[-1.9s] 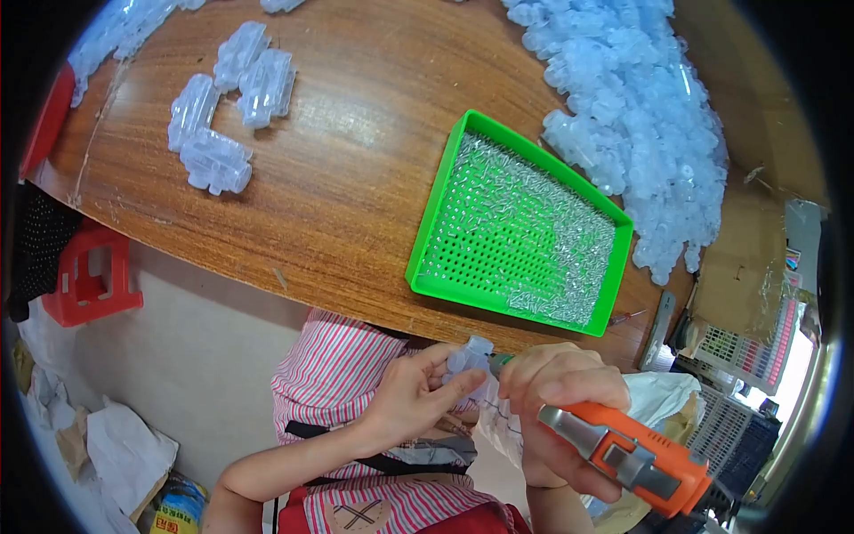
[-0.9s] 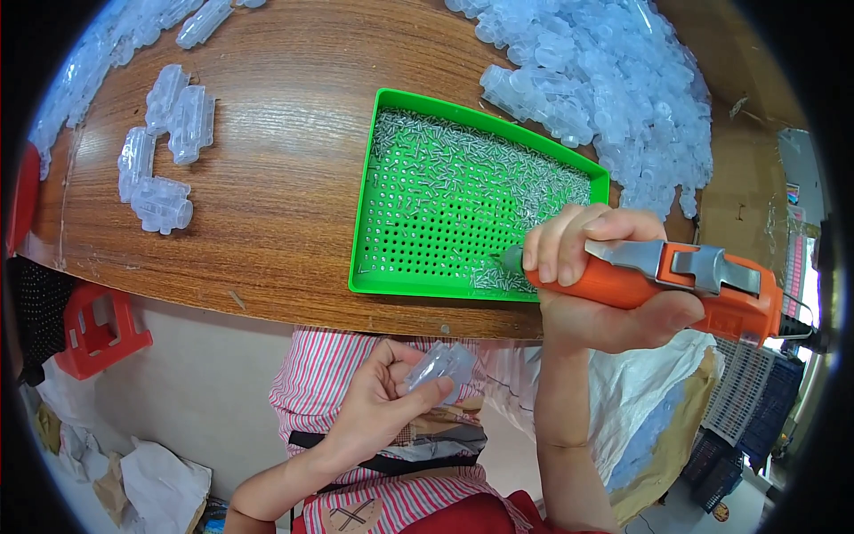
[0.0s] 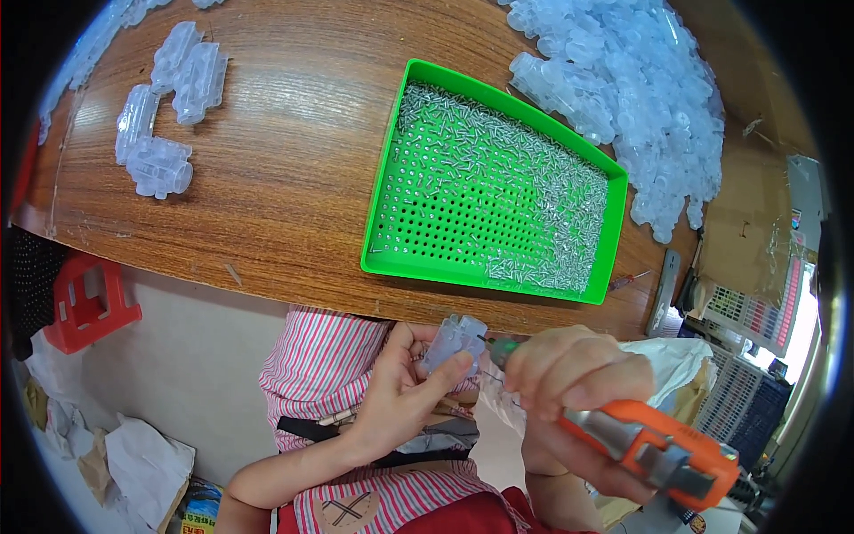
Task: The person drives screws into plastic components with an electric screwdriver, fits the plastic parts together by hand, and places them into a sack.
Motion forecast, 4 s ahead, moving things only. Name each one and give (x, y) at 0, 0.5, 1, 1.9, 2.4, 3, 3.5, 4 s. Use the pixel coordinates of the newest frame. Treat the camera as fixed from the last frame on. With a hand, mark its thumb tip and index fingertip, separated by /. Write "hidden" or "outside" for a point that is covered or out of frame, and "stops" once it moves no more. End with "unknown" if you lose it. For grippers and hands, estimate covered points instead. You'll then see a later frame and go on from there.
orange electric screwdriver: (634, 434) (637, 446) (693, 254) (693, 257) (679, 245) (637, 437) (598, 453) (718, 380)
left hand: (463, 359)/(443, 337) (462, 357)/(441, 336) (448, 366)/(432, 336) (456, 354)/(428, 332) (457, 351)/(430, 331) (455, 349)/(422, 329) (463, 354)/(428, 335) (457, 362)/(443, 330)
right hand: (614, 524)/(572, 401) (611, 523)/(565, 380) (738, 312)/(654, 180) (743, 327)/(662, 178) (728, 304)/(631, 174) (636, 530)/(590, 402) outside/(539, 406) (740, 455)/(732, 237)

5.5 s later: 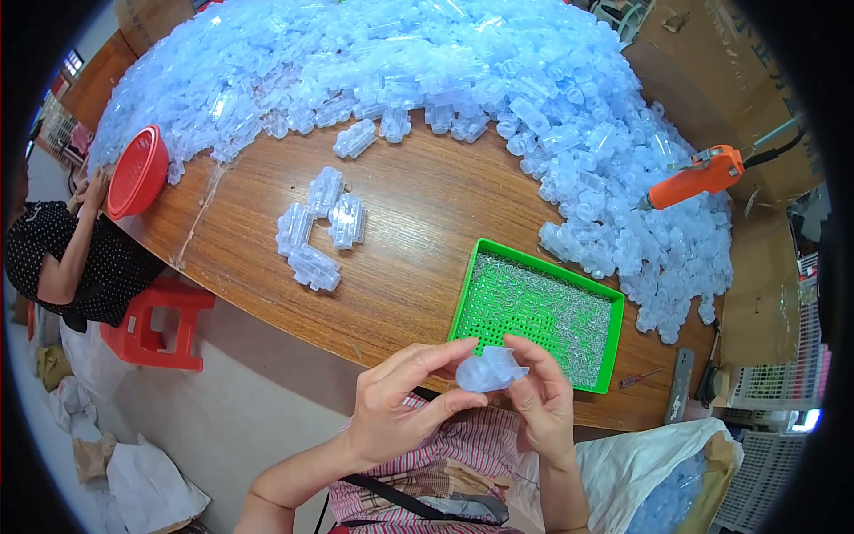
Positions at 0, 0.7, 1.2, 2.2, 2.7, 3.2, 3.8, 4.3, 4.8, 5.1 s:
orange electric screwdriver: (693, 180) (693, 180) (693, 180) (693, 180) (693, 180) (693, 180) (693, 180) (693, 180) (699, 254) (691, 291)
translucent plastic component: (490, 370) (417, 311) (482, 346) (487, 411) (500, 405) (478, 379) (443, 293) (428, 292) stops
translucent plastic component: (347, 220) (347, 220) (347, 220) (347, 220) (347, 220) (347, 220) (347, 220) (347, 220) (348, 219) (361, 230)
left hand: (470, 399)/(460, 343) (397, 314)/(380, 273) (444, 346)/(451, 331) (484, 427)/(486, 380) (494, 434)/(490, 350) (469, 381)/(464, 330) (431, 297)/(430, 271) unknown
right hand: (517, 382)/(508, 338) (521, 378)/(537, 361) (538, 389)/(560, 359) (498, 426)/(506, 374) (492, 425)/(511, 364) (517, 402)/(528, 359) (568, 337)/(561, 321) (561, 349)/(555, 338) (679, 257)/(686, 226) (653, 284)/(652, 256)

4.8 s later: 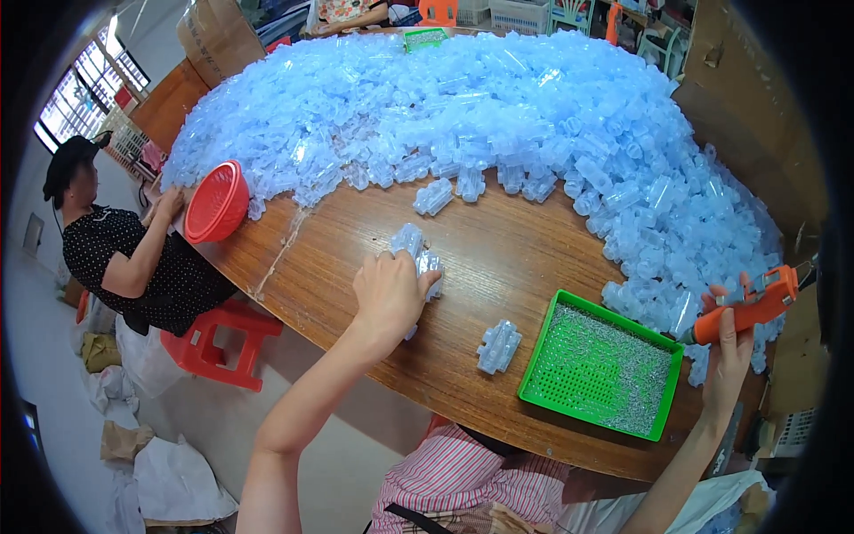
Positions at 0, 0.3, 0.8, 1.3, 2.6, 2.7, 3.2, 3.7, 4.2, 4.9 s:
orange electric screwdriver: (745, 310) (731, 350) (695, 377) (652, 384) (588, 440) (584, 439) (568, 449) (629, 406) (649, 383) (625, 388)
translucent plastic component: (428, 272) (440, 284) (509, 452) (537, 473) (541, 473) (543, 472) (541, 471) (541, 471) (539, 481) (540, 469)
left hand: (434, 275)/(404, 269) (443, 290)/(420, 267) (503, 459)/(507, 437) (541, 477)/(543, 473) (543, 478)/(540, 474) (543, 478)/(539, 476) (541, 478)/(541, 472) (540, 473)/(545, 467) (538, 488)/(539, 469) (542, 479)/(533, 464)
right hand: (730, 311)/(738, 277) (703, 341)/(704, 312) (700, 395)/(678, 342) (668, 403)/(646, 353) (620, 527)/(608, 449) (615, 525)/(598, 449) (574, 523)/(576, 449) (697, 466)/(676, 374) (687, 402)/(661, 344) (667, 411)/(645, 348)

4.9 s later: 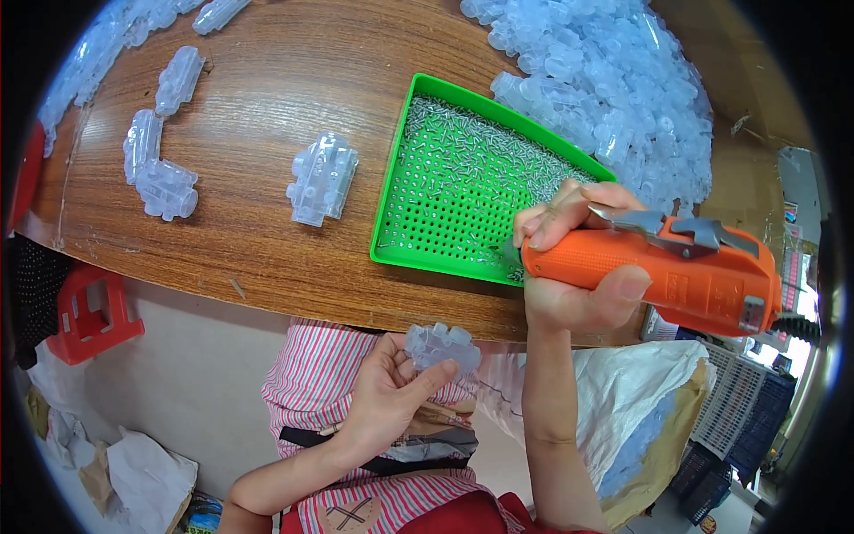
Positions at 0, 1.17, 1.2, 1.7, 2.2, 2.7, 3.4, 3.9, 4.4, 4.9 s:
orange electric screwdriver: (647, 271) (572, 428) (580, 418) (651, 276) (644, 277) (617, 420) (570, 440) (727, 283) (719, 270) (717, 296)
translucent plastic component: (442, 350) (438, 342) (435, 341) (447, 361) (445, 357) (449, 356) (450, 354) (327, 283) (298, 154) (276, 160)
left hand: (448, 366)/(431, 344) (449, 355)/(427, 341) (446, 355)/(425, 340) (452, 367)/(453, 348) (450, 364)/(451, 347) (455, 363)/(454, 352) (455, 365)/(452, 354) (306, 292)/(296, 235) (283, 149)/(264, 132) (185, 237)/(161, 179)
right hand: (657, 290)/(590, 172) (543, 477)/(521, 348) (550, 472)/(523, 336) (658, 297)/(597, 179) (654, 308)/(582, 187) (616, 491)/(601, 361) (522, 498)/(510, 368) (734, 272)/(696, 198) (708, 244)/(710, 197) (737, 295)/(693, 200)

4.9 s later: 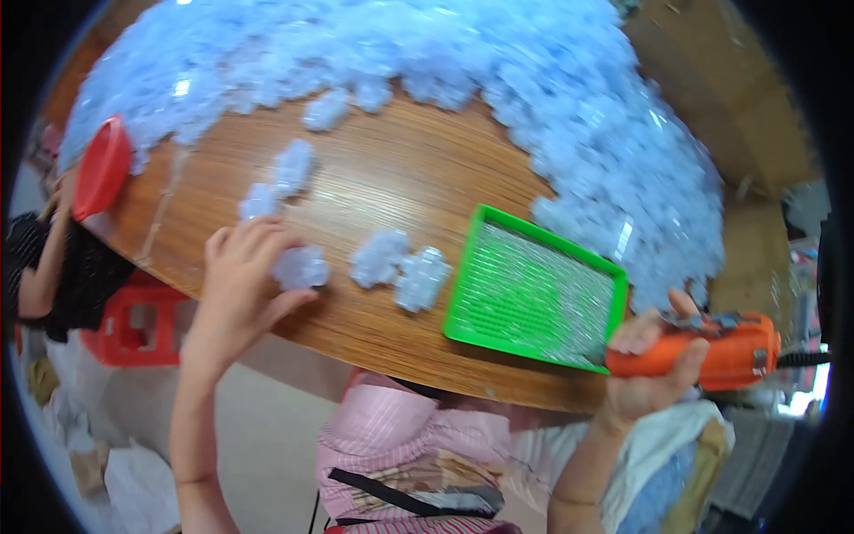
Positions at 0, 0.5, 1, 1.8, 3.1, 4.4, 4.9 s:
orange electric screwdriver: (691, 352) (657, 345) (648, 346) (625, 435) (642, 347) (597, 439) (620, 419)
translucent plastic component: (296, 267) (462, 447) (486, 428) (495, 418) (483, 422) (491, 411) (490, 410)
left hand: (303, 296)/(295, 247) (477, 471)/(484, 413) (487, 434)/(491, 409) (495, 423)/(503, 410) (483, 435)/(479, 411) (496, 420)/(490, 413) (494, 418)/(488, 405)
right hand: (705, 348)/(673, 288) (667, 342)/(623, 292) (665, 344)/(620, 299) (602, 473)/(595, 407) (663, 362)/(613, 301) (585, 489)/(548, 412) (630, 459)/(572, 387)

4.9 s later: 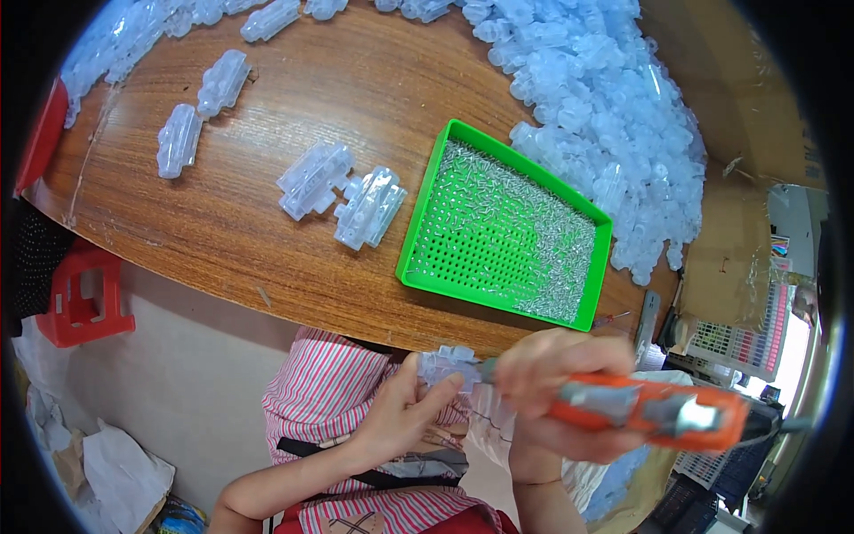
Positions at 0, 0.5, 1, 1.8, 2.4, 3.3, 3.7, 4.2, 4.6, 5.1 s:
orange electric screwdriver: (627, 405) (674, 294) (659, 295) (625, 413) (583, 423) (733, 230) (742, 199) (800, 161) stops
translucent plastic component: (448, 368) (435, 390) (442, 382) (453, 377) (451, 377) (467, 358) (471, 324) (487, 294) (483, 297) (474, 309)
left hand: (454, 379)/(445, 362) (441, 409)/(429, 384) (453, 403)/(453, 381) (461, 387)/(465, 372) (460, 388)/(463, 373) (452, 356)/(466, 324) (431, 297)/(476, 285) (443, 246)/(484, 243) (467, 323)/(466, 242) (447, 333)/(464, 282)
right hand: (637, 455)/(564, 358) (669, 327)/(609, 257) (667, 333)/(610, 262) (612, 468)/(591, 391) (563, 500)/(531, 399) (716, 229)/(688, 181) (662, 208)/(681, 179) (518, 328)/(530, 232) (506, 319)/(511, 237) (488, 318)/(500, 242)

